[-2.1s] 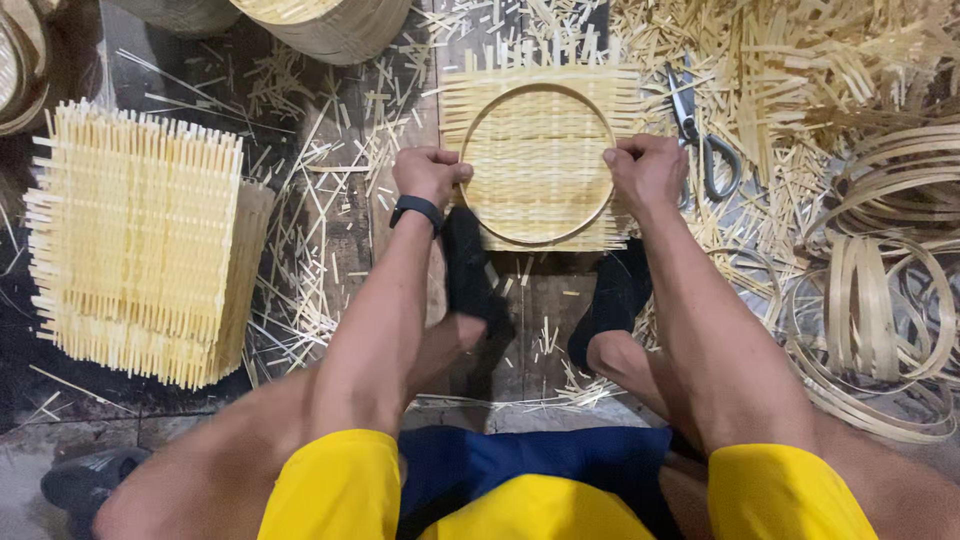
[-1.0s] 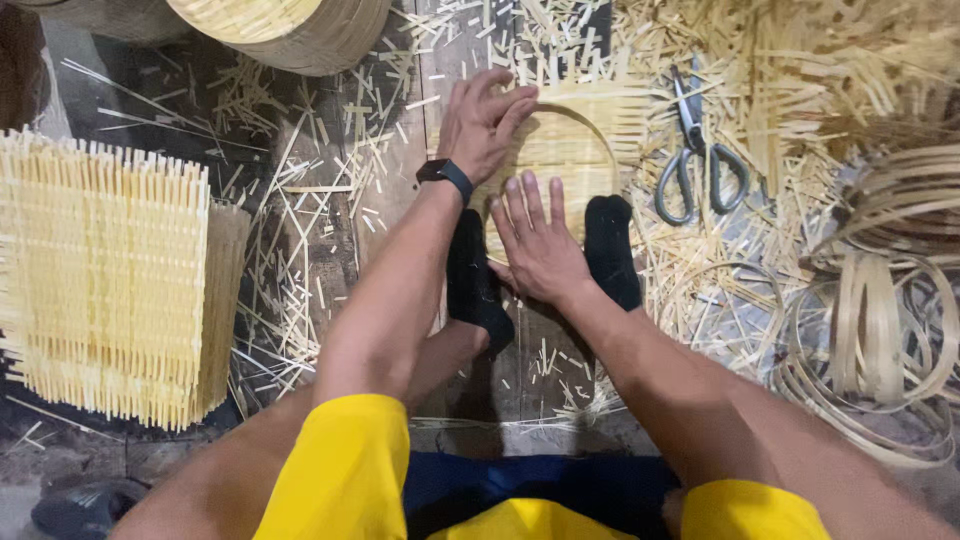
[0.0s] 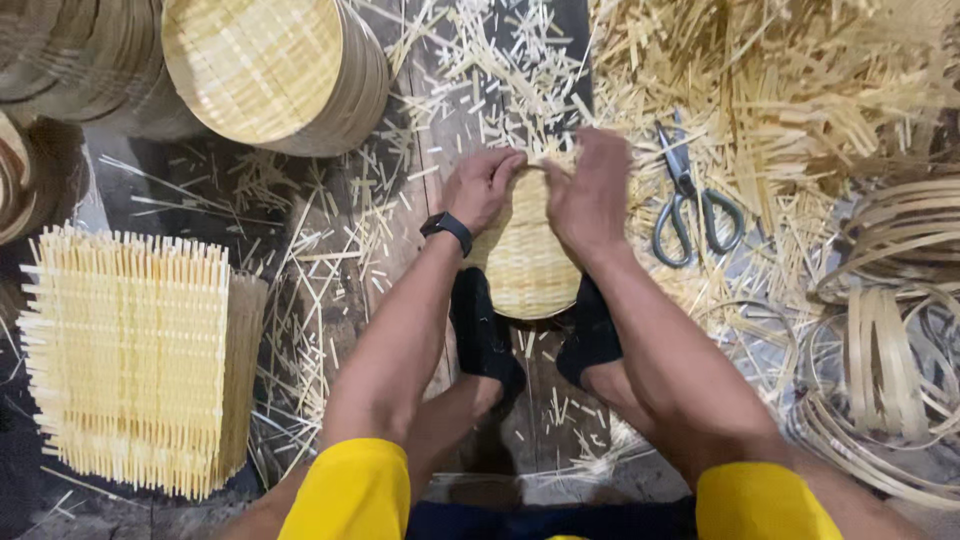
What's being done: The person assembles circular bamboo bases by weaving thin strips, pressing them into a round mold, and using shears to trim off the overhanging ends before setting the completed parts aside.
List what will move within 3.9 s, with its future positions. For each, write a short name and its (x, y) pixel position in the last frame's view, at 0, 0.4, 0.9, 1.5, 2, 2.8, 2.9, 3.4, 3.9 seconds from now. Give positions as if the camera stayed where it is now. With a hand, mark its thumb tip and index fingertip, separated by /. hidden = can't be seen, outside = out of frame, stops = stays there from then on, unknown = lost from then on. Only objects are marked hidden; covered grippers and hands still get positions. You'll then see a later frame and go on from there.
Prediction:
woven bamboo mat: (531, 240) (530, 245) (526, 238) (546, 231) (532, 240) (522, 251) (531, 254) (532, 265) (529, 264)
round wooden mold with block handle: hidden hidden hidden (548, 238) (540, 240) (528, 249) (535, 255) (536, 265) (534, 264)
large metal shears: (687, 192) (687, 192) (687, 192) (692, 213) (710, 259) (645, 279) (620, 251) (624, 236) (621, 237)
left hand: (517, 157)/(518, 158) (513, 150)/(507, 163) (515, 209)/(494, 180) (545, 308)/(572, 267) (568, 270)/(538, 193) (568, 268)/(519, 202) (570, 273)/(525, 207) (555, 299)/(545, 223) (577, 275)/(507, 220)
right hand: (543, 167)/(567, 149) (530, 152)/(540, 181) (712, 178)/(726, 181) (680, 260)/(716, 233) (682, 293)/(691, 292) (638, 295)/(676, 276) (628, 280)/(662, 264) (638, 250)/(659, 237) (633, 253)/(664, 235)

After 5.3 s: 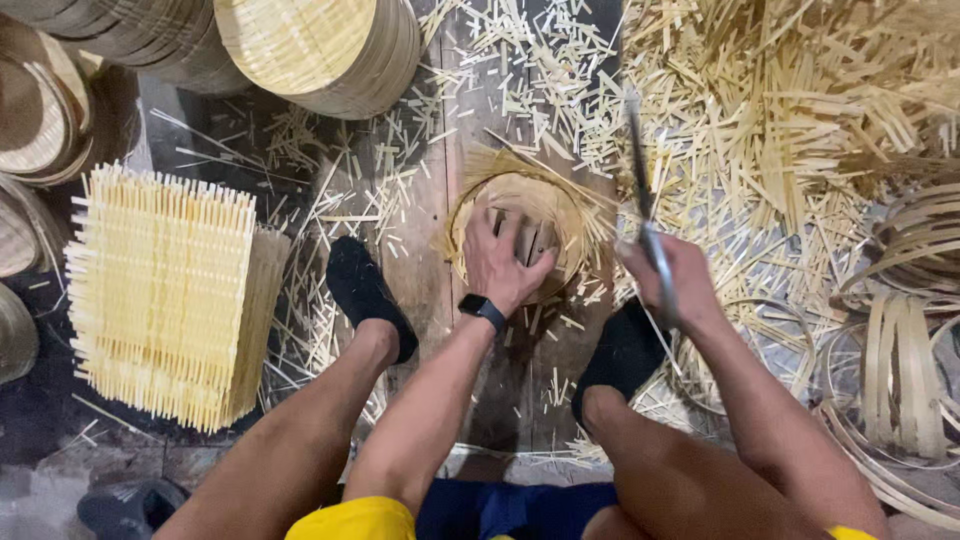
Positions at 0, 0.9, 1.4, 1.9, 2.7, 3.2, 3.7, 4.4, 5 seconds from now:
woven bamboo mat: (523, 228) (540, 227) (546, 233) (540, 231) (540, 236) (541, 233) (536, 234) (545, 238) (529, 243)
round wooden mold with block handle: (523, 233) (541, 229) (548, 236) (541, 235) (543, 239) (541, 236) (537, 235) (546, 241) (527, 247)
large metal shears: (646, 225) (623, 202) (641, 193) (637, 231) (649, 219) (622, 208) (638, 213) (635, 210) (733, 193)
left hand: (547, 253)/(515, 211) (584, 232)/(544, 205) (581, 256)/(557, 216) (570, 259)/(499, 203) (556, 279)/(528, 193) (569, 273)/(528, 190) (563, 278)/(537, 189) (580, 268)/(567, 210) (524, 186)/(508, 178)
right hand: (621, 252)/(637, 277) (627, 230)/(667, 214) (642, 224)/(685, 195) (637, 257)/(681, 238) (661, 247)/(684, 221) (629, 237)/(660, 214) (639, 237)/(674, 224) (644, 233)/(670, 219) (620, 244)/(632, 232)

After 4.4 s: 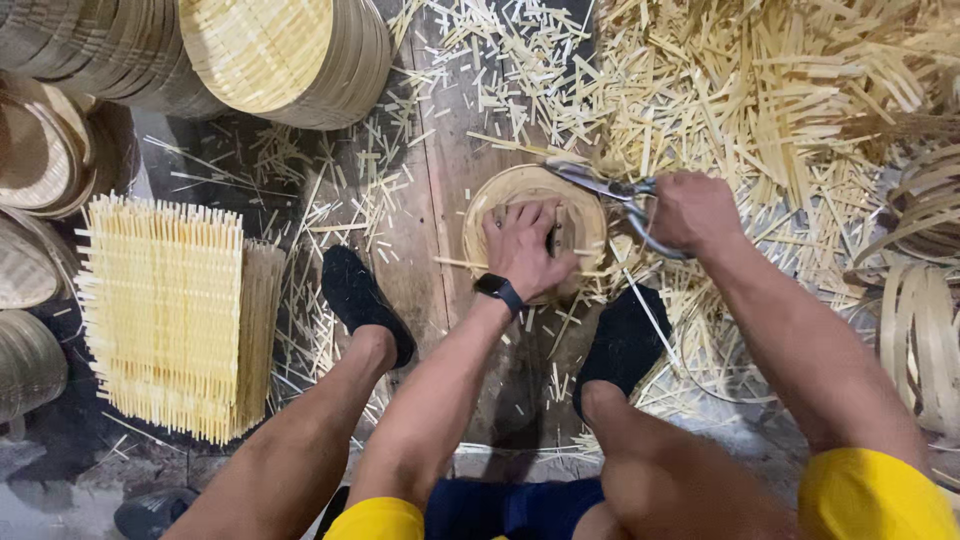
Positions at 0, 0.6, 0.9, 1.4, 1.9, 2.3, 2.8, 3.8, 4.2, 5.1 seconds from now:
woven bamboo mat: (534, 229) (526, 235) (534, 238) (541, 240) (547, 239) (544, 222) (524, 203) (565, 166) (477, 177) (521, 178)
thin bamboo hoop: hidden (526, 235) (534, 238) (541, 240) (547, 239) (544, 222) (524, 203) (565, 166) (477, 177) (521, 178)
round wooden mold with block handle: (535, 233) (524, 239) (532, 243) (539, 243) (547, 238) (542, 220) (533, 209) (581, 186) (634, 236) (574, 237)
large metal shears: (621, 192) (722, 164) stops
left hand: (573, 257)/(554, 199) (514, 177)/(499, 171) (530, 175)/(522, 173) (478, 229)/(471, 229) (487, 227)/(478, 229) (515, 279)/(521, 276) (474, 245)/(466, 222) (516, 154)/(524, 135) (394, 156)/(414, 161) (471, 245)/(471, 231)
right hand: (641, 213)/(669, 195) (619, 227)/(631, 213) (587, 226)/(598, 231) (630, 283)/(642, 284) (603, 264)/(608, 262) (601, 258)/(609, 254) (712, 197)/(747, 181) (550, 222)/(571, 203) (650, 279)/(638, 237) (617, 257)/(610, 246)

